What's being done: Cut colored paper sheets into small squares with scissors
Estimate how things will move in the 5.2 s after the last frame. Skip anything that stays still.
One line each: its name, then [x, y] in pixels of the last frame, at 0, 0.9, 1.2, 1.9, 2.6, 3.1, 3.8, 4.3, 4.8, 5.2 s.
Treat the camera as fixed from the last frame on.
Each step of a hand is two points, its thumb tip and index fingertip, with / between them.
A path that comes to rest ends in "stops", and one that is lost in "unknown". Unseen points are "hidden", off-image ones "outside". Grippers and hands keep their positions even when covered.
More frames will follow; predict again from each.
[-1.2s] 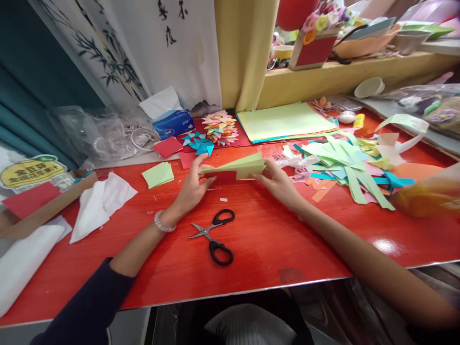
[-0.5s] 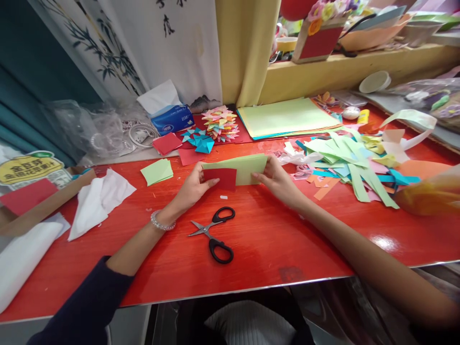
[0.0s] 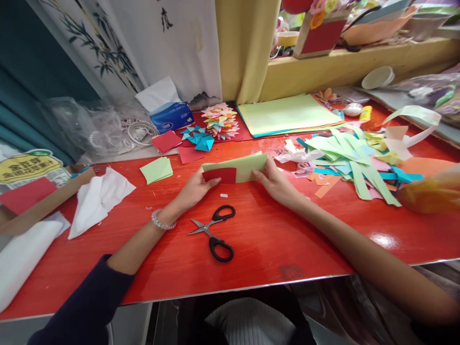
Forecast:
black-handled scissors: [213, 231] [213, 231] [213, 231] [213, 231] [213, 231] [213, 231] [213, 231] [213, 231] [217, 228] [236, 210]
red paper square template: [221, 175] [218, 173] [218, 173] [225, 175] [227, 177] [228, 177] [228, 176] [223, 178] [173, 167] [173, 168]
small stack of light green paper: [243, 167] [242, 166] [241, 161] [249, 158] [249, 159] [250, 161] [250, 157] [248, 166] [193, 150] [192, 148]
left hand: [222, 178]/[220, 168] [220, 177]/[215, 174] [220, 176]/[211, 179] [228, 178]/[214, 184] [231, 181]/[209, 190] [231, 183]/[211, 192] [231, 180]/[228, 183] [229, 181]/[221, 197] [186, 169]/[188, 167] [185, 169]/[185, 171]
right hand: [253, 171]/[253, 164] [255, 171]/[251, 163] [258, 166]/[252, 157] [239, 185]/[237, 195] [241, 186]/[239, 198] [242, 186]/[239, 198] [242, 185]/[239, 197] [234, 194]/[229, 200] [222, 233]/[220, 223] [241, 217]/[235, 213]

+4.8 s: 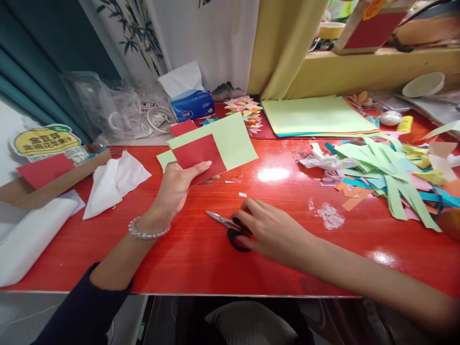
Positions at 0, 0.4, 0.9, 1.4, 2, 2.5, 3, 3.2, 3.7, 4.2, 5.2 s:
black-handled scissors: [234, 227] [256, 211] [259, 208] [261, 205] [260, 205] [258, 205] [259, 204] [259, 204] stops
red paper square template: [200, 159] [201, 160] [200, 161] [214, 170] [213, 170] [212, 170] [219, 175] [219, 175] [227, 183] [227, 183] [231, 188]
small stack of light green paper: [224, 143] [225, 140] [225, 134] [238, 147] [236, 146] [235, 145] [242, 152] [242, 152] [249, 163] [248, 163] [254, 170]
left hand: [214, 162]/[214, 161] [214, 163]/[212, 164] [218, 165]/[217, 171] [230, 175]/[229, 184] [228, 174]/[229, 188] [229, 176]/[229, 193] [233, 181]/[232, 197] [233, 181]/[234, 195] [239, 186]/[242, 201] [240, 188]/[242, 204] [244, 192]/[244, 203]
right hand: [241, 234]/[238, 223] [263, 220]/[255, 214] [258, 226]/[240, 205] [261, 220]/[241, 204] [257, 219]/[247, 210] [251, 218]/[248, 213] [250, 216]/[248, 210] [248, 218]/[248, 211] [255, 210]/[258, 220] [250, 216]/[255, 216] [248, 207]/[264, 218]

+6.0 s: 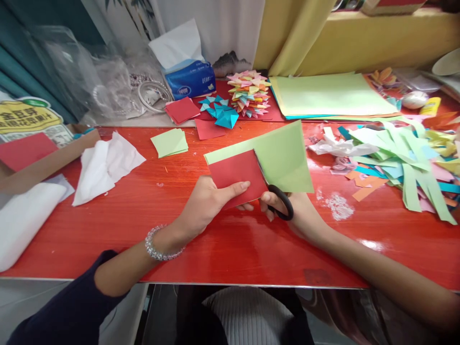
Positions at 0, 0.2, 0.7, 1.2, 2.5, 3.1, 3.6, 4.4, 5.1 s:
black-handled scissors: [271, 189] [274, 187] [273, 187] [273, 184] [289, 181] [312, 172] [273, 198] stops
red paper square template: [238, 178] [243, 183] [245, 186] [247, 189] [241, 206] [244, 175] [209, 142] [223, 153] [222, 153]
small stack of light green paper: [265, 155] [242, 153] [241, 158] [242, 161] [258, 184] [276, 169] [242, 126] [254, 141] [253, 141]
left hand: [254, 183]/[253, 193] [257, 188]/[258, 198] [259, 192]/[259, 207] [261, 195]/[264, 204] [243, 215]/[244, 216] [258, 190]/[256, 192] [230, 157]/[231, 170] [239, 167]/[241, 180] [239, 167]/[241, 180]
right hand: [258, 193]/[266, 207] [266, 189]/[270, 204] [261, 192]/[270, 204] [261, 189]/[268, 197] [262, 203]/[275, 183] [272, 183]/[294, 170] [257, 212]/[252, 199] [254, 206]/[250, 198] [253, 205]/[258, 206]

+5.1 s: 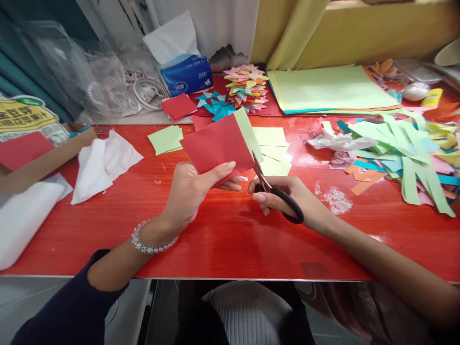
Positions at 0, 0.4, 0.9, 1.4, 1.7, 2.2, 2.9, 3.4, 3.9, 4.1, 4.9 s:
black-handled scissors: [270, 190] [268, 187] [270, 185] [268, 184] [270, 184] [271, 183] [272, 181] [271, 179] [276, 174] [286, 165] [295, 164]
red paper square template: [217, 148] [216, 147] [226, 159] [229, 163] [233, 165] [235, 168] [240, 173] [242, 176] [249, 185] [239, 173] [252, 171]
small stack of light green paper: [248, 135] [246, 134] [253, 143] [254, 149] [257, 152] [258, 153] hidden hidden hidden hidden [225, 160]
left hand: [235, 162]/[237, 176] [236, 163]/[238, 176] [243, 170]/[245, 189] [245, 173]/[247, 192] [246, 176]/[247, 193] [248, 179]/[249, 198] [253, 186]/[253, 204] [258, 190]/[257, 208] [259, 192]/[257, 205] [253, 187]/[248, 201] [240, 169]/[242, 171]
right hand: [250, 200]/[255, 201] [248, 198]/[257, 200] [250, 192]/[252, 197] [250, 192]/[252, 168] [253, 188]/[256, 161] [253, 187]/[257, 163] [254, 185]/[258, 163] [255, 185]/[258, 161] [262, 176]/[263, 157] [266, 170]/[266, 151] [270, 173]/[265, 142]

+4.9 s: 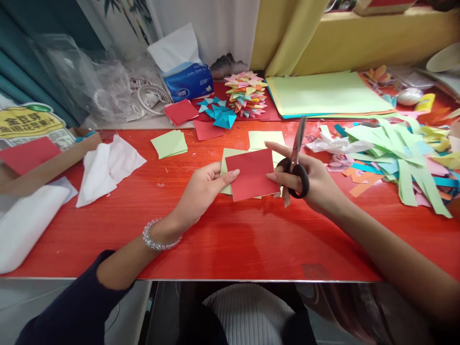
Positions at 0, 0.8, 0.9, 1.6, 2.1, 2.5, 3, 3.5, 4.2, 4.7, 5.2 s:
black-handled scissors: [294, 168] [294, 164] [296, 163] [294, 167] [286, 184] [283, 196] [270, 201] [294, 218] [297, 206] [306, 206] [302, 202]
red paper square template: [252, 174] [261, 172] [264, 170] [263, 169] [250, 200] [247, 205] [194, 195] [197, 199] stops
small stack of light green paper: [226, 164] [233, 173] [234, 167] [230, 166] [165, 136] [168, 140] stops
light green paper offcuts: [266, 141] [266, 141] [266, 141] [266, 141] [266, 141] [266, 141] [266, 141] [266, 141] [266, 141] [266, 141] [280, 154]
thin light green paper strips: [243, 171] [243, 171] [243, 171] [243, 171] [243, 171] [243, 171] [243, 171] [249, 179] [258, 175] [271, 173] [266, 176]
left hand: [241, 172]/[243, 174] [247, 174]/[246, 168] [247, 172]/[247, 167] [245, 172]/[240, 163] [168, 140]/[156, 134] [248, 190]/[252, 178] [193, 191]/[202, 176] [244, 183]/[247, 179] [259, 179]/[252, 175] [265, 175]/[261, 178] [278, 141]/[278, 135]
right hand: [270, 176]/[265, 147] [267, 175]/[271, 144] [268, 174]/[274, 139] [268, 174]/[270, 153] [258, 194]/[257, 173] [259, 199]/[256, 171] [278, 208]/[266, 192] [313, 221]/[281, 196] [302, 202]/[300, 205] [308, 193]/[302, 197] [306, 180]/[292, 178]

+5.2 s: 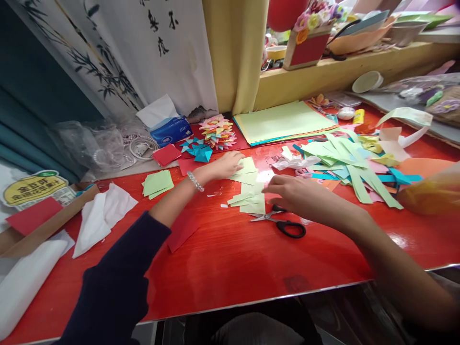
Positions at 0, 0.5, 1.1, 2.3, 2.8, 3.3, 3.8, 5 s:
light green paper offcuts: [248, 179] [248, 189] [262, 172] [343, 143] [356, 149] stops
left hand: [246, 168]/[248, 162] [253, 209]/[262, 176] [255, 172]/[262, 170] [223, 148]/[221, 155] [252, 144]/[252, 137] [255, 143]/[255, 139] [256, 136]/[255, 132] unknown
right hand: [271, 199]/[262, 198] [251, 196]/[247, 172] [266, 170]/[257, 165] [329, 143]/[350, 151] [272, 138]/[266, 128] [274, 138]/[267, 134] [276, 133]/[270, 136] [272, 139]/[268, 134]

